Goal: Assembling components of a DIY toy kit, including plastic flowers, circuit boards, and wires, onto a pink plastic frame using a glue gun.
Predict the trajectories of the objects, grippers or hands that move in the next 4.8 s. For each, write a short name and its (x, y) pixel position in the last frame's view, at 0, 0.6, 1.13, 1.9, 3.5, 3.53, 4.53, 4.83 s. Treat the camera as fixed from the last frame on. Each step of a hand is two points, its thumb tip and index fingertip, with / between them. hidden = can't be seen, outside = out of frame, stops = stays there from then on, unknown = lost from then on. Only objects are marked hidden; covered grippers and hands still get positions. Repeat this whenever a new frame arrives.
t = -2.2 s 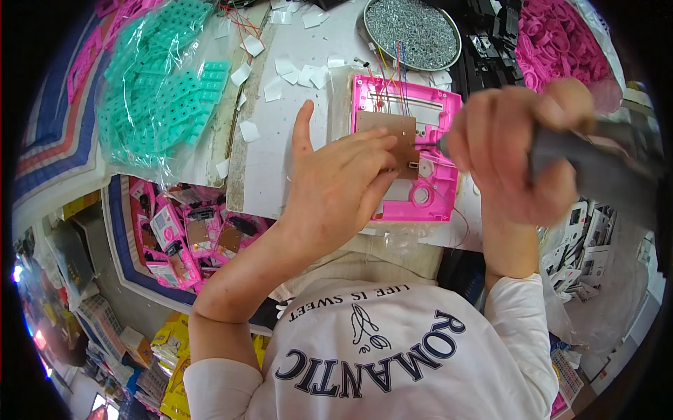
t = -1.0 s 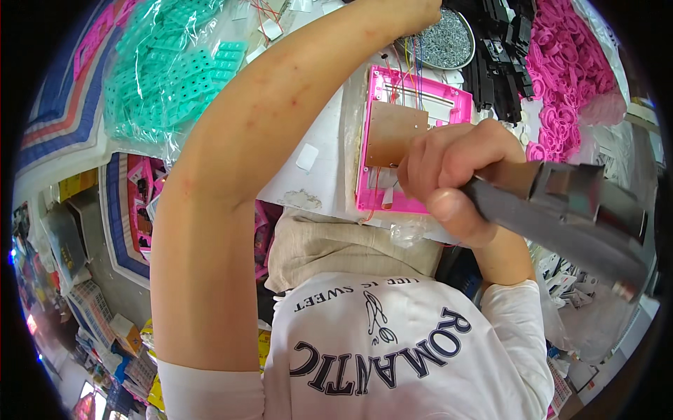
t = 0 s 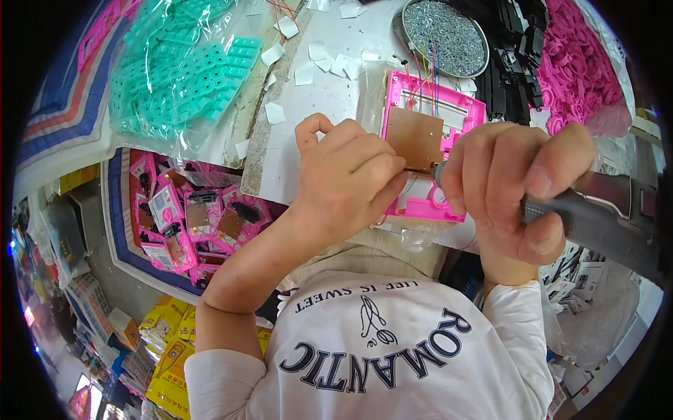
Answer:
dark gray electric screwdriver: (584, 208) (550, 123) (626, 135) stops
thin red wire with metal terminal: hidden hidden (398, 187) (408, 171) (416, 164) (416, 164) (416, 165) (407, 160)
small brown circuit board: (406, 204) (406, 204) (406, 204) (415, 177) (422, 171) stops
left hand: (400, 176)/(399, 168) (396, 205)/(392, 169) (357, 183)/(382, 184) (387, 181)/(394, 173) (395, 174)/(400, 168) (396, 173)/(400, 168) (388, 173)/(397, 168) (396, 174)/(400, 166)
right hand: (555, 247)/(543, 176) (410, 109)/(438, 102) (544, 159)/(599, 143) (415, 176)/(422, 171) (427, 175)/(433, 172) (427, 175)/(433, 173) (429, 171)/(434, 165) (418, 182)/(422, 162)

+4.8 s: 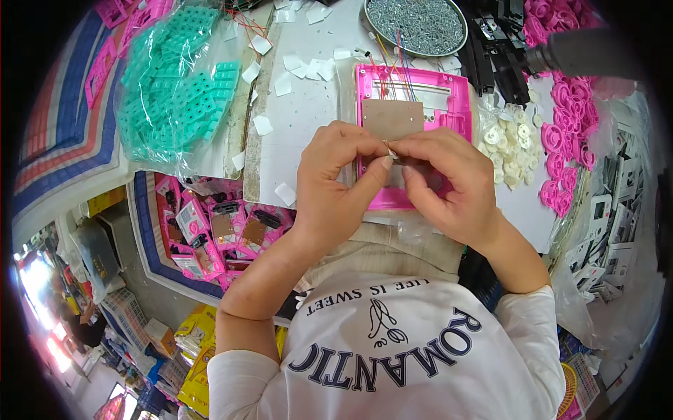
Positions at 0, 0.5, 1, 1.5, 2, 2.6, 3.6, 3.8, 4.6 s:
thin red wire with metal terminal: (390, 150) (387, 165) (370, 178) (354, 189) (355, 164) (375, 167) (420, 186) (413, 185) (444, 202)
small brown circuit board: (392, 155) (385, 169) (389, 171) (382, 179) (378, 175) stops
white adhesive backing paper: (392, 155) (381, 165) (380, 145) (378, 123) (300, 179) (323, 121) hidden hidden hidden
left hand: (382, 166)/(382, 157) (377, 162)/(383, 157) (381, 171)/(389, 156) (360, 110)/(353, 89) (330, 158)/(322, 167) (342, 127)/(349, 137) (389, 194)/(398, 180) (363, 198)/(376, 181) (419, 242)/(439, 206)
right hand: (404, 171)/(401, 150) (400, 187)/(396, 173) (400, 194)/(397, 178) (412, 206)/(390, 185) (399, 197)/(386, 167) (401, 212)/(383, 177) (460, 212)/(460, 200) (454, 214)/(457, 205) (449, 209)/(451, 197)

